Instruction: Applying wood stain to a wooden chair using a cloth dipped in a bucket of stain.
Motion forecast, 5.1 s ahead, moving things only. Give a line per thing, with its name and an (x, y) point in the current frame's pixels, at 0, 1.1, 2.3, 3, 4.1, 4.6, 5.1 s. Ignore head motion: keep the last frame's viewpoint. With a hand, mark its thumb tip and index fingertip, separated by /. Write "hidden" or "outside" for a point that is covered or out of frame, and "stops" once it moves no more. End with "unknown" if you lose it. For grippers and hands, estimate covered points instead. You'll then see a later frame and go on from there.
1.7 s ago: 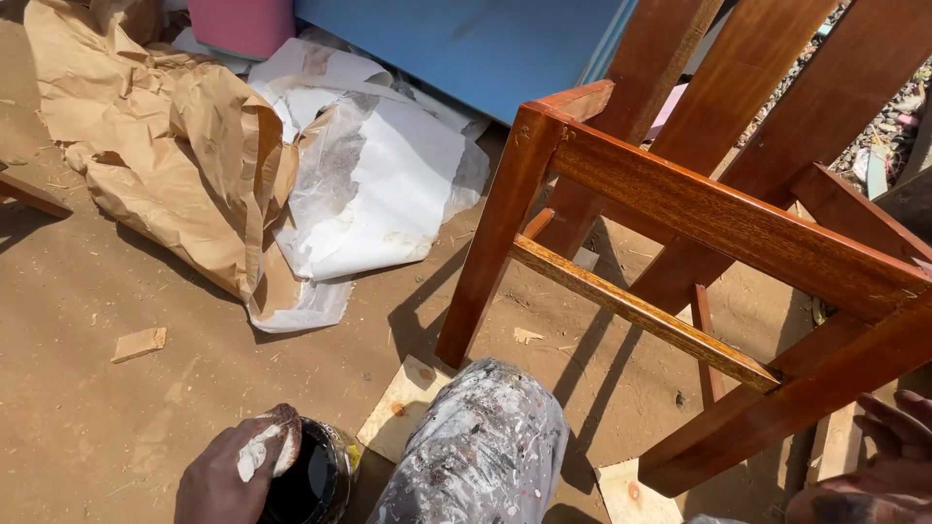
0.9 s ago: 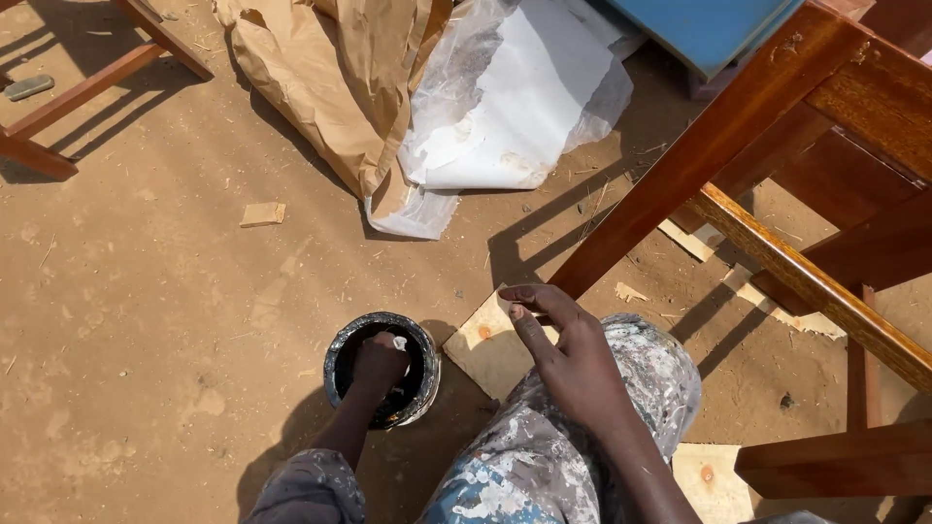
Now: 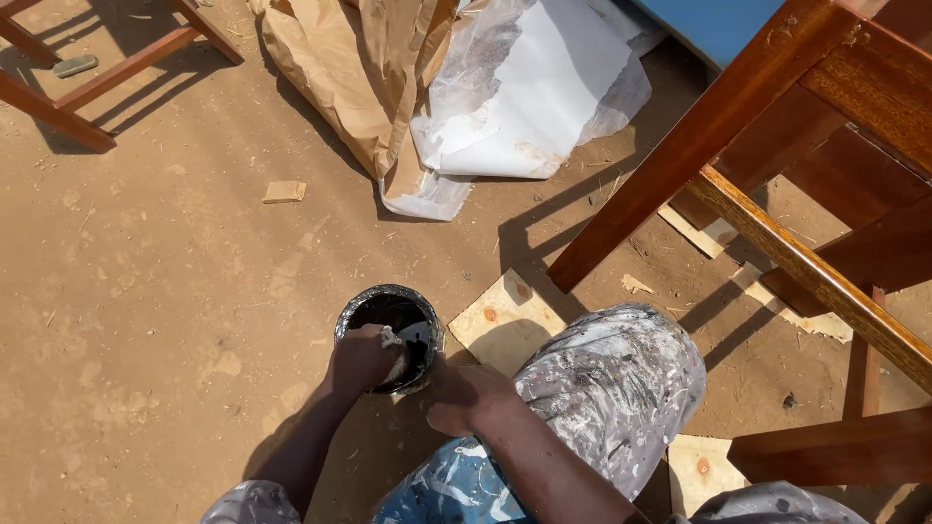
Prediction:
stained white cloth: (392, 349) (600, 219) (716, 101) (694, 139) (573, 258) (647, 197) (556, 273)
wooden chair frame: (881, 131) outside outside outside outside outside outside
left hand: (397, 349)/(381, 343) (594, 226)/(616, 225) (723, 153)/(708, 160) (660, 153)/(686, 142) (598, 274)/(597, 286) (644, 219)/(639, 217) (553, 286)/(562, 259)
right hand: (443, 400)/(446, 355) (764, 295)/(759, 280) (791, 293)/(775, 263) (792, 319)/(804, 315) (805, 319)/(804, 309) (790, 320)/(779, 280) (750, 306)/(736, 264)

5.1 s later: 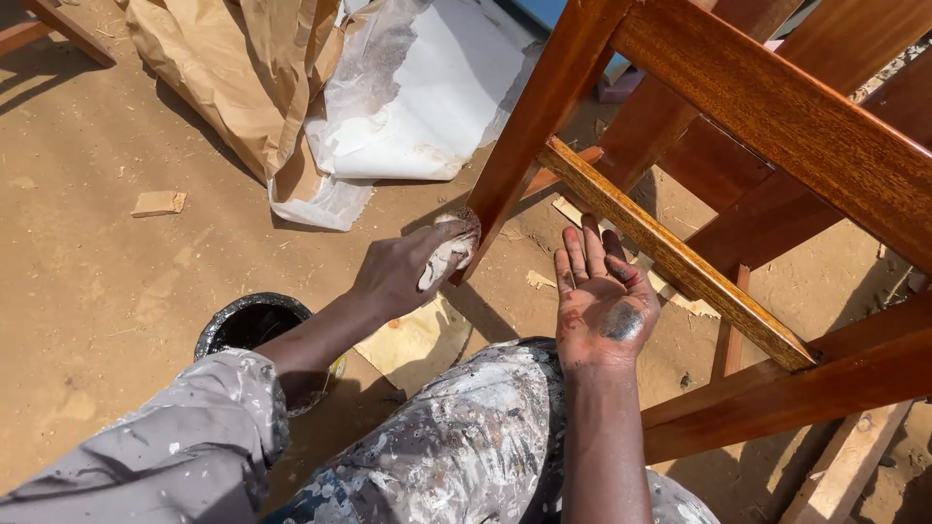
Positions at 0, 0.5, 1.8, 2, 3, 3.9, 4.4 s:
stained white cloth: (450, 249) (405, 308) (451, 192) (571, 143) (613, 97) (820, 332) (741, 322)
wooden chair frame: (779, 124) (721, 108) (787, 120) (821, 130) (790, 122) (809, 105) (802, 114)
left hand: (447, 261)/(455, 234) (414, 303)/(408, 295) (459, 170)/(461, 172) (578, 138)/(572, 138) (588, 111)/(580, 116) (775, 308)/(811, 316) (729, 319)/(733, 299)
right hand: (618, 264)/(611, 229) (621, 256)/(595, 216) (648, 264)/(626, 204) (686, 299)/(685, 259) (765, 364)/(712, 283) (769, 346)/(742, 309) (786, 331)/(755, 294)

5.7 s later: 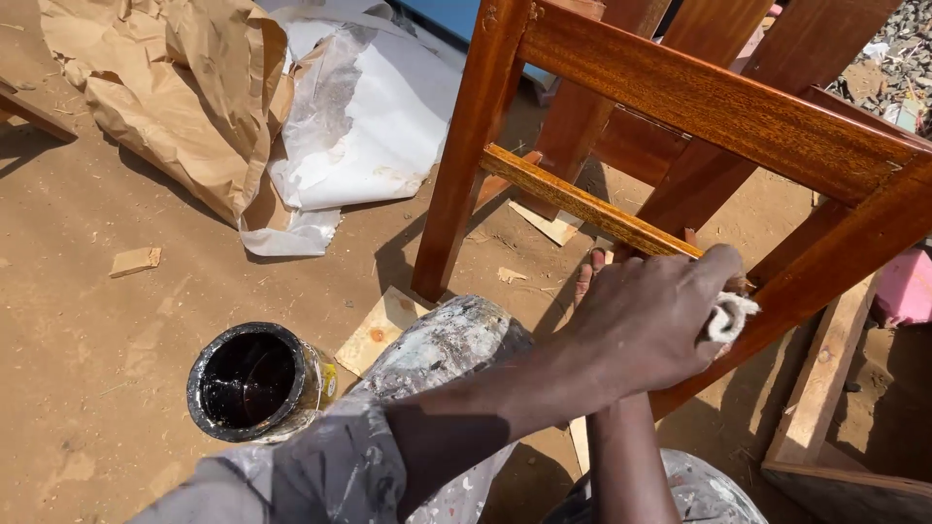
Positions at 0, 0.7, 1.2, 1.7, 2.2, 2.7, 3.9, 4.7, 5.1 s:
stained white cloth: (730, 313) (309, 348) (276, 391) (657, 309) (654, 332) (677, 280) (681, 305) (641, 327) (664, 302)
wooden chair frame: (699, 105) (545, 134) (545, 134) (730, 108) (693, 105) (693, 96) (678, 82) (665, 72) (650, 64)
left hand: (710, 322)/(713, 284) (306, 346)/(309, 339) (275, 351)/(282, 371) (660, 285)/(636, 293) (659, 326)/(640, 316) (688, 263)/(674, 262) (706, 301)/(698, 285) (659, 312)/(629, 311) (684, 308)/(655, 283)
right hand: (665, 281)/(639, 250) (343, 269)/(352, 274) (646, 284)/(630, 256) (828, 331)/(765, 327) (836, 319)/(753, 325) (837, 326)/(753, 319) (837, 321)/(759, 318) (819, 314)/(746, 312) (813, 315)/(743, 311)

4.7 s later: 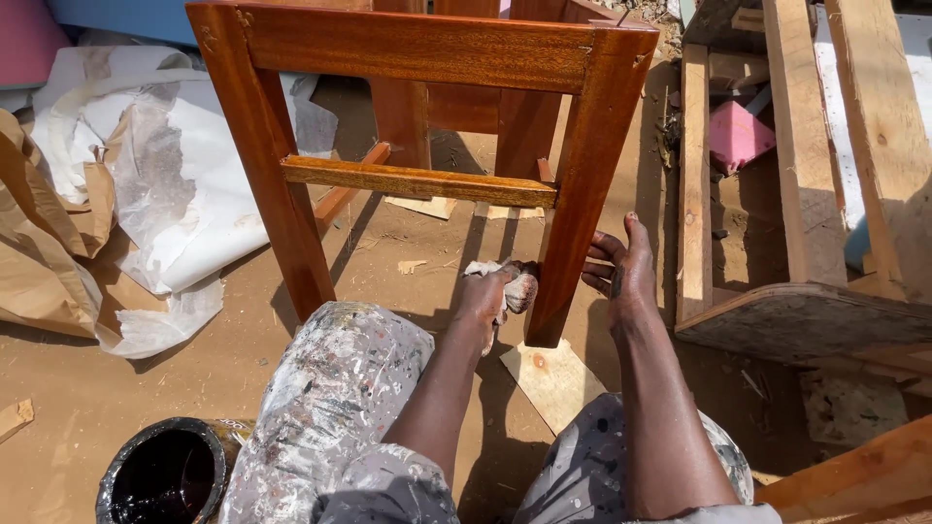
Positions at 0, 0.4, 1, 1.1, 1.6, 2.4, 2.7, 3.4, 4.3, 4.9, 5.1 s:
stained white cloth: (511, 288) (514, 259) (545, 136) (545, 170) (564, 295) (526, 364) (552, 258) (622, 68) (465, 74) (166, 499) (220, 464)
wooden chair frame: (422, 52) (408, 51) (415, 48) (404, 43) (383, 42) (373, 40) (374, 30) (379, 38) (498, 75) stops
left hand: (514, 269)/(500, 277) (526, 257)/(503, 244) (534, 111)/(531, 126) (544, 151)/(544, 164) (542, 306)/(568, 298) (527, 394)/(544, 374) (548, 257)/(555, 262) (610, 71)/(614, 64) (445, 103)/(445, 62) (170, 488)/(172, 488) (224, 473)/(225, 474)
right hand: (634, 214)/(589, 235) (633, 216)/(589, 235) (640, 218)/(596, 231) (642, 217)/(594, 231) (651, 180)/(583, 227) (642, 172)/(577, 221) (635, 173)/(571, 218) (641, 182)/(586, 229) (548, 225)/(519, 205) (152, 378)/(180, 395) (152, 372)/(183, 378)

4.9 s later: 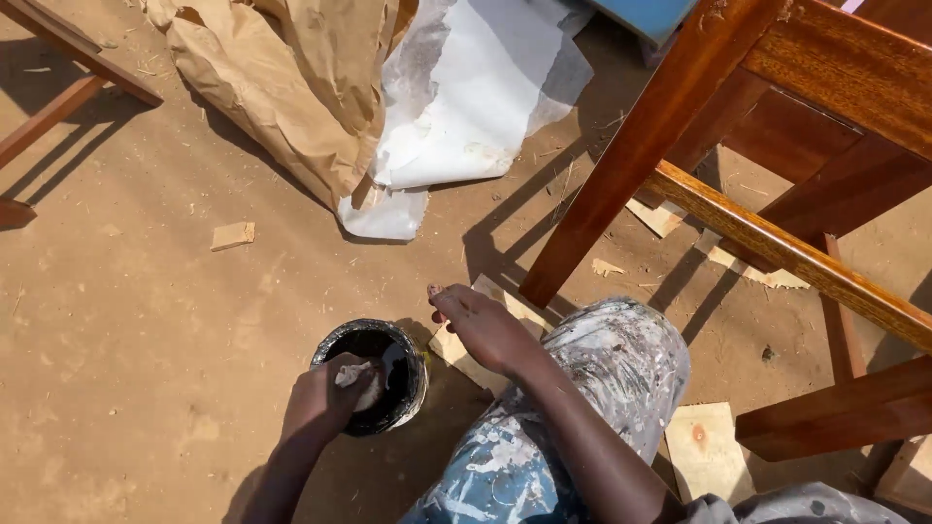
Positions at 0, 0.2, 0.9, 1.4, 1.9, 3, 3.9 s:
stained white cloth: (358, 381) (377, 357) (516, 264) outside outside (594, 241) (526, 311)
wooden chair frame: (845, 102) (845, 102) (845, 102) (824, 139) (822, 95) (919, 98) outside
left hand: (367, 375)/(361, 372) (381, 368)/(377, 367) (515, 246)/(525, 233) outside outside (593, 240)/(611, 227) (512, 324)/(537, 314)
right hand: (439, 297)/(434, 314) (446, 294)/(445, 301) (915, 248)/(855, 219) outside outside outside (661, 274)/(639, 281)

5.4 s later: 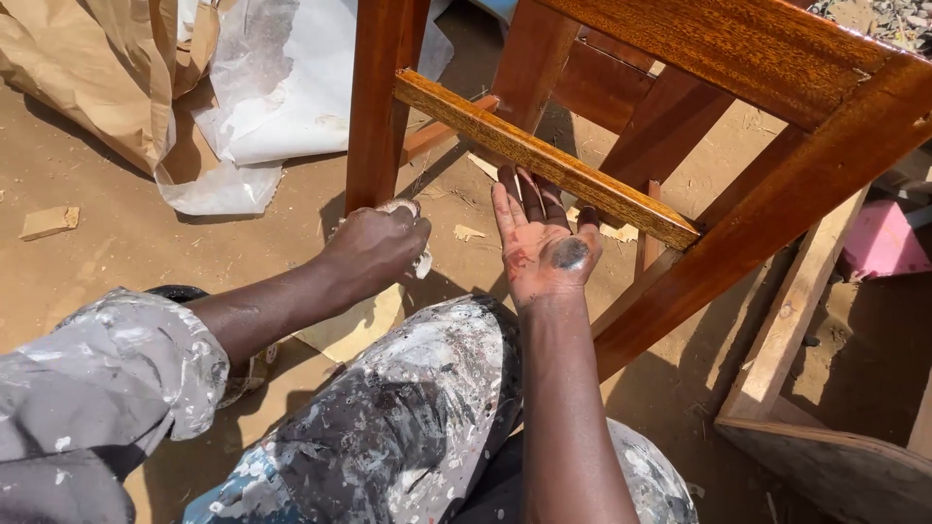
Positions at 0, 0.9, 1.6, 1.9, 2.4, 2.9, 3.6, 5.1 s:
stained white cloth: (411, 233) (482, 48) (457, 45) (425, 52) (777, 224) (702, 126) (870, 231) (607, 313)
wooden chair frame: (677, 44) (663, 48) (656, 50) (654, 49) (655, 72) (632, 44) (655, 11) (681, 80)
left hand: (411, 244)/(396, 245) (474, 66)/(472, 75) (448, 56)/(444, 54) (413, 68)/(427, 60) (751, 227)/(783, 192) (702, 144)/(717, 97) (845, 214)/(895, 218) (601, 310)/(594, 305)
right hand: (594, 222)/(547, 182) (553, 210)/(514, 167) (560, 210)/(512, 177) (570, 217)/(526, 190) (598, 239)/(580, 213) (608, 239)/(604, 208) (659, 272)/(622, 243) (810, 265)/(766, 263)

